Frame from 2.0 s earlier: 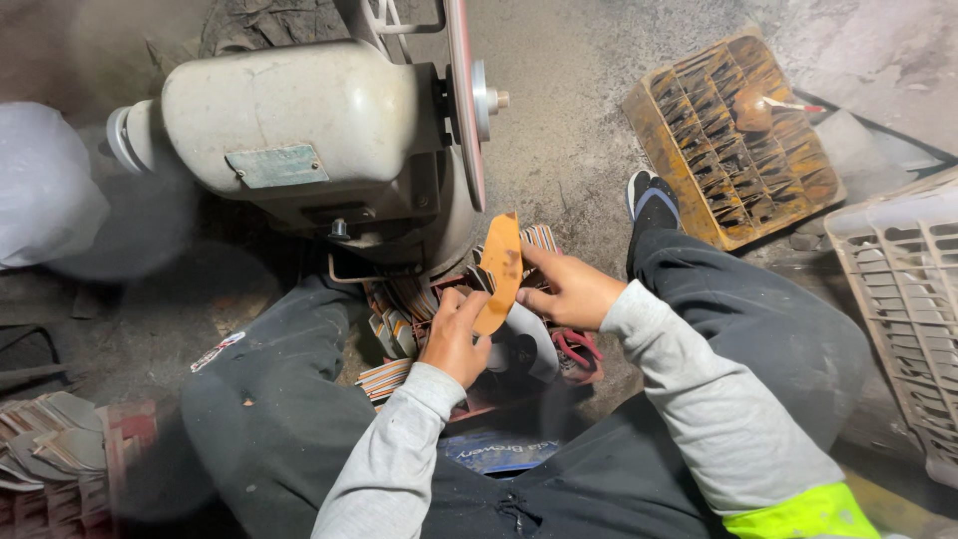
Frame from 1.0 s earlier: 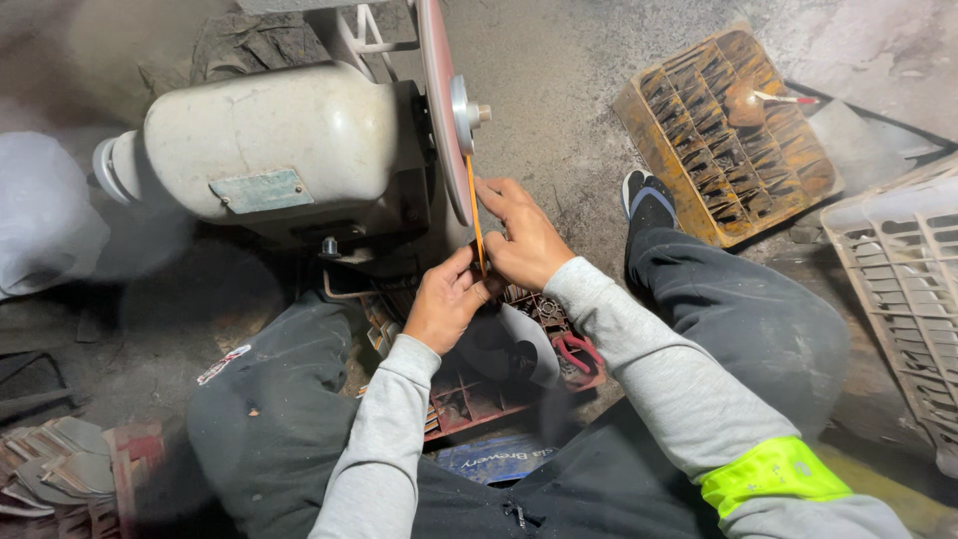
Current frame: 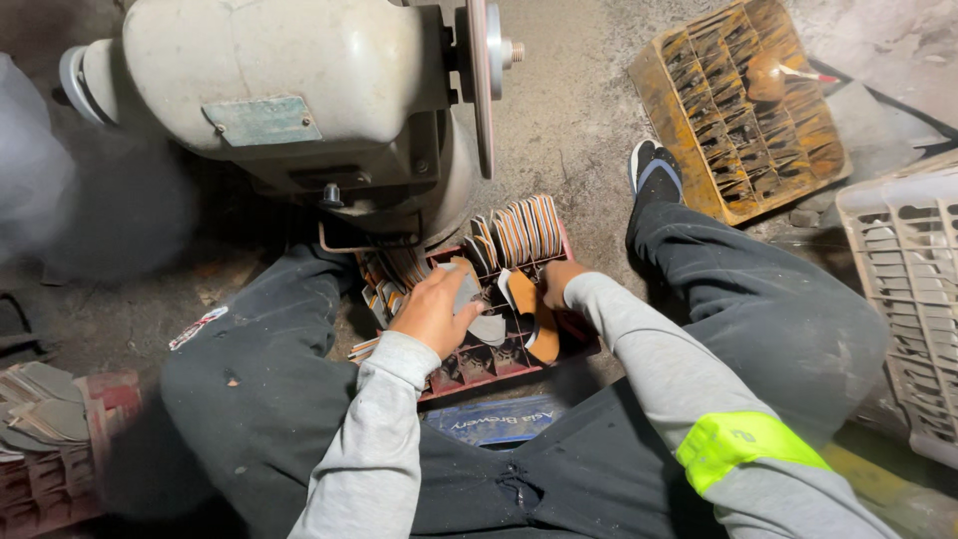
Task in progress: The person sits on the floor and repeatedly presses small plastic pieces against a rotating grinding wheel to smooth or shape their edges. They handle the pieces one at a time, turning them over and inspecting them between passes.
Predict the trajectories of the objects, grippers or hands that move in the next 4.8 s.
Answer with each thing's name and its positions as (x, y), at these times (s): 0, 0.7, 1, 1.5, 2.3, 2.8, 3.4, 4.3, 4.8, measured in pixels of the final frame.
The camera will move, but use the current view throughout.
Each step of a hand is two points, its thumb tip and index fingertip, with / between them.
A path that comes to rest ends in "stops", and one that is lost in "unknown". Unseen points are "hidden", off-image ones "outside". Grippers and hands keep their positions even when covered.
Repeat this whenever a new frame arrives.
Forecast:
curved orange plastic piece: (534, 311) (532, 307) (523, 281) (501, 203) (495, 240) (497, 194) (504, 240) (540, 314) (540, 314)
curved light grey plastic piece: (469, 299) (469, 299) (469, 299) hidden hidden hidden hidden (462, 293) (502, 296)
left hand: (478, 307)/(465, 264) (481, 308)/(467, 271) (508, 315)/(476, 269) (523, 265)/(519, 242) (489, 302)/(479, 267) (527, 275)/(524, 249) (515, 309)/(496, 275) (473, 302)/(456, 265) (501, 329)/(511, 294)
right hand: (552, 299)/(554, 287) (524, 299)/(540, 274) (520, 256)/(527, 238) (521, 203)/(503, 168) (525, 248)/(511, 226) (519, 208)/(496, 160) (523, 237)/(514, 225) (491, 328)/(486, 314) (551, 254)/(538, 236)

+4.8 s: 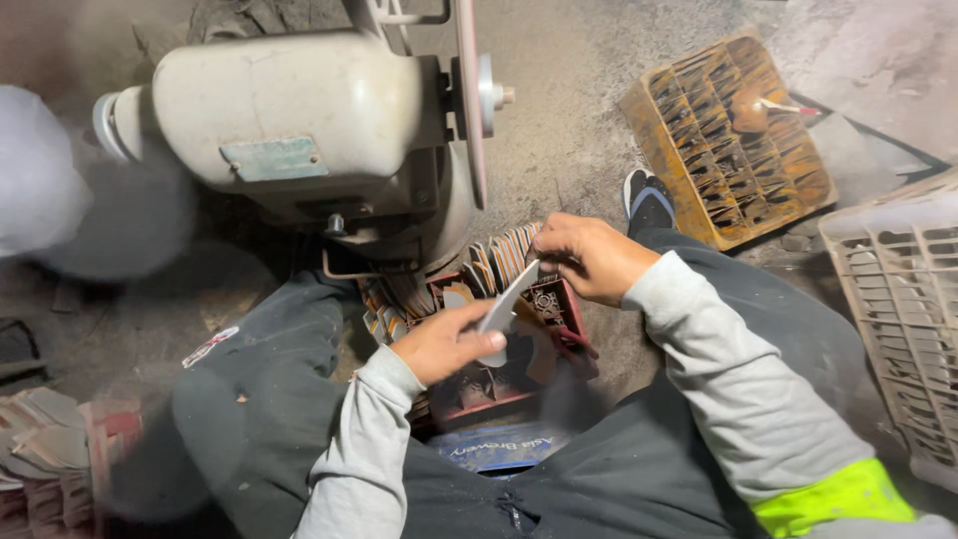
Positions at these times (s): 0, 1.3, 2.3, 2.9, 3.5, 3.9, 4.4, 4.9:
curved light grey plastic piece: (503, 307) (504, 225) (497, 203) (491, 233) (496, 201) (486, 214) (502, 239) (489, 224)
left hand: (503, 342)/(512, 308) (512, 297)/(508, 260) (512, 271)/(513, 249) (512, 308)/(512, 287) (510, 269)/(512, 245) (500, 284)/(503, 270) (508, 307)/(487, 264) (508, 302)/(509, 282)
right hand: (550, 270)/(538, 253) (531, 228)/(506, 188) (521, 216)/(498, 168) (517, 260)/(487, 201) (521, 219)/(499, 169) (508, 241)/(483, 179) (541, 251)/(509, 213) (516, 244)/(487, 184)

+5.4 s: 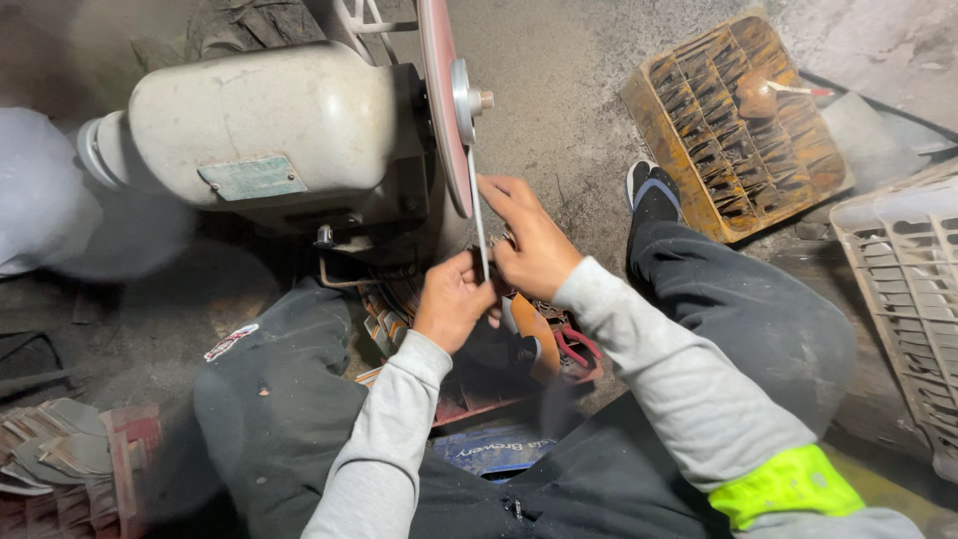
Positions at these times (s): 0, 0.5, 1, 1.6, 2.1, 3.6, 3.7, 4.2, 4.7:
curved light grey plastic piece: (479, 217) (468, 209) (501, 270) (488, 213) (472, 207) (491, 258) (494, 254) (478, 207) (491, 263)
left hand: (502, 279)/(506, 259) (486, 261)/(490, 253) (555, 348)/(522, 325) (521, 283)/(512, 237) (500, 264)/(494, 224) (512, 326)/(468, 254) (517, 324)/(474, 253) (501, 262)/(502, 222) (519, 330)/(484, 260)
right hand: (508, 242)/(479, 185) (500, 225)/(469, 160) (544, 284)/(530, 252) (502, 215)/(490, 177) (501, 221)/(470, 165) (540, 260)/(500, 237) (532, 253)/(499, 228) (486, 215)/(470, 171) (527, 280)/(488, 235)

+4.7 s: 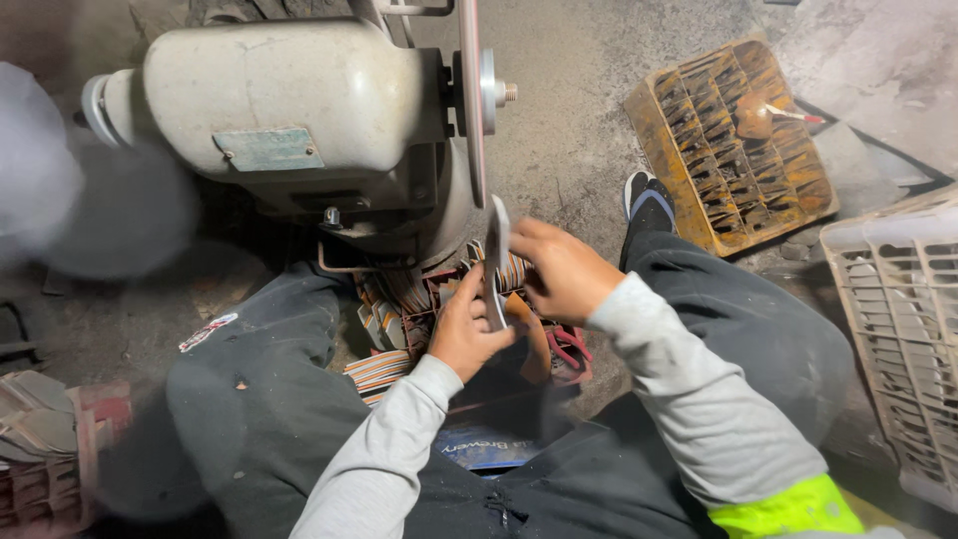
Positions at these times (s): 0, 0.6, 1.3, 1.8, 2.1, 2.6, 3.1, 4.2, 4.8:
curved light grey plastic piece: (495, 260) (489, 217) (489, 254) (520, 267) (532, 310) (535, 301) hidden hidden hidden
small stack of curved plastic pieces: hidden hidden hidden hidden hidden hidden (525, 293) (449, 305) (454, 270)
left hand: (518, 329)/(486, 259) (512, 265)/(510, 227) (498, 320)/(459, 251) (513, 312)/(534, 306) (493, 315)/(474, 285) (466, 286)/(447, 256) (482, 310)/(452, 270) (412, 259)/(427, 243) (459, 258)/(456, 247)
right hand: (532, 280)/(497, 232) (512, 211)/(482, 158) (538, 271)/(512, 253) (529, 260)/(518, 245) (537, 306)/(526, 285) (539, 328)/(549, 279) (541, 311)/(535, 274) (467, 337)/(444, 291) (481, 297)/(476, 274)

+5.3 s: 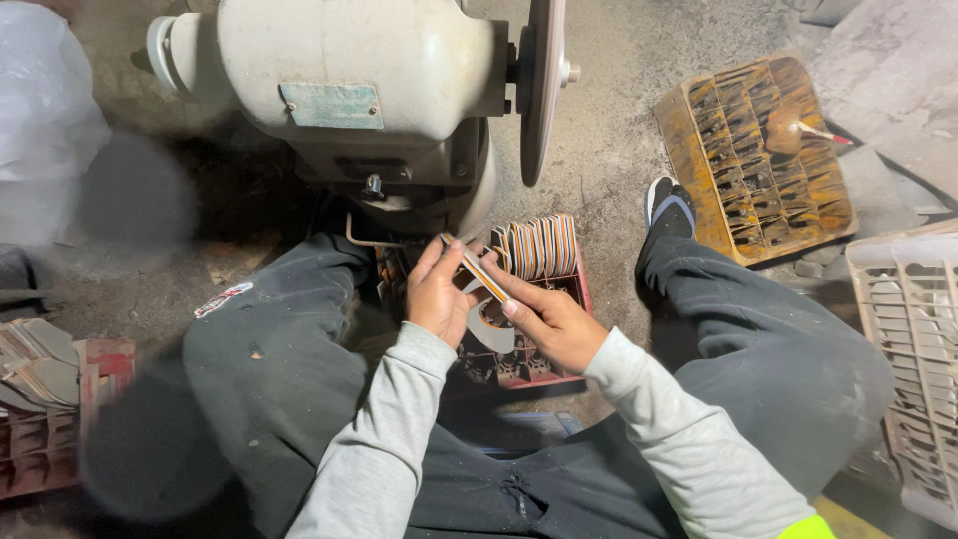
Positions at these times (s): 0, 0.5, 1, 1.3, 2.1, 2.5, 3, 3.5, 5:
small stack of curved plastic pieces: (481, 280) (479, 279) (515, 244) (500, 260) (488, 274) (483, 238) (486, 259) (485, 267) hidden
left hand: (453, 245)/(454, 231) (460, 248)/(452, 229) (481, 232)/(450, 210) (468, 235)/(447, 217) (480, 247)/(467, 246) (493, 237)/(478, 244) (493, 266)/(481, 272) (496, 290)/(473, 279) (525, 274)/(533, 243)
right hand: (506, 310)/(486, 266) (499, 325)/(488, 268) (522, 249)/(531, 234) (503, 259)/(512, 237) (502, 307)/(521, 290) (480, 318)/(483, 302) (470, 334)/(480, 318) (495, 330)/(497, 321) (533, 222)/(521, 156)

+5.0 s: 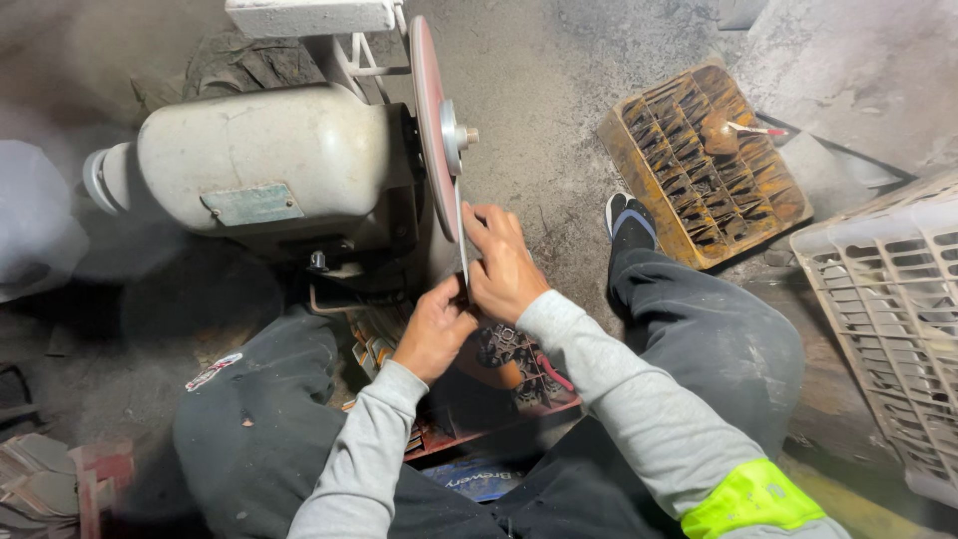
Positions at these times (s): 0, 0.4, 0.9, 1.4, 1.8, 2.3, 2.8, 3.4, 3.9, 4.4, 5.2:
curved brown and white plastic piece: (461, 240) (478, 285) (455, 225) (485, 283) (463, 223) (462, 251) (484, 263) (459, 231) (493, 284) (485, 275) (461, 270)
left hand: (486, 311)/(491, 279) (477, 348)/(466, 308) (471, 286)/(474, 262) (473, 348)/(464, 303) (477, 277)/(478, 262) (481, 321)/(486, 298) (481, 333)/(468, 294) (473, 285)/(480, 271) (522, 377)/(500, 329) (501, 337)/(472, 274) (490, 343)/(485, 299)
right hand: (483, 262)/(459, 204) (512, 294)/(482, 258) (473, 236)/(456, 177) (518, 301)/(484, 269) (483, 239)/(467, 177) (472, 280)/(458, 217) (509, 276)/(482, 238) (469, 250)/(459, 188) (514, 327)/(507, 281) (507, 244)/(499, 216) (497, 282)/(462, 240)

